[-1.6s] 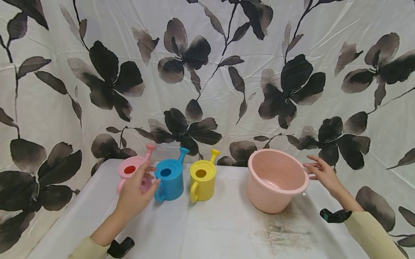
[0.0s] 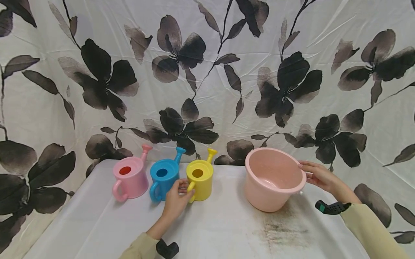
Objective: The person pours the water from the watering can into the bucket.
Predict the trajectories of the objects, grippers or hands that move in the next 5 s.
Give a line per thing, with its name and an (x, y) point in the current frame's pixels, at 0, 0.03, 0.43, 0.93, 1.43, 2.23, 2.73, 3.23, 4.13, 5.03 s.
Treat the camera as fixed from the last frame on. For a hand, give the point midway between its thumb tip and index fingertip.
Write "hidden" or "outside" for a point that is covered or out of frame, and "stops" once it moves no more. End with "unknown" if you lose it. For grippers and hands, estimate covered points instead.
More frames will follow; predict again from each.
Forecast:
yellow watering can: (200, 181) (200, 181) (199, 181) (199, 181) (199, 182) (198, 183) (199, 182) (200, 182) (202, 179) (214, 165)
left hand: (186, 184) (186, 184) (187, 184) (186, 184) (185, 184) (184, 184) (184, 180) (184, 180) (184, 172) (195, 155)

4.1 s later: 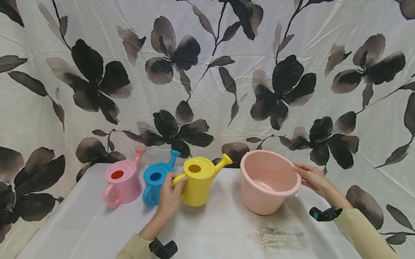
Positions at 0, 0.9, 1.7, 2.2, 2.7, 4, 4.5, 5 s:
yellow watering can: (197, 182) (209, 168) (223, 158) (225, 154) (228, 154) (233, 154) stops
left hand: (179, 175) (189, 158) (205, 144) (210, 140) (214, 138) (223, 137) stops

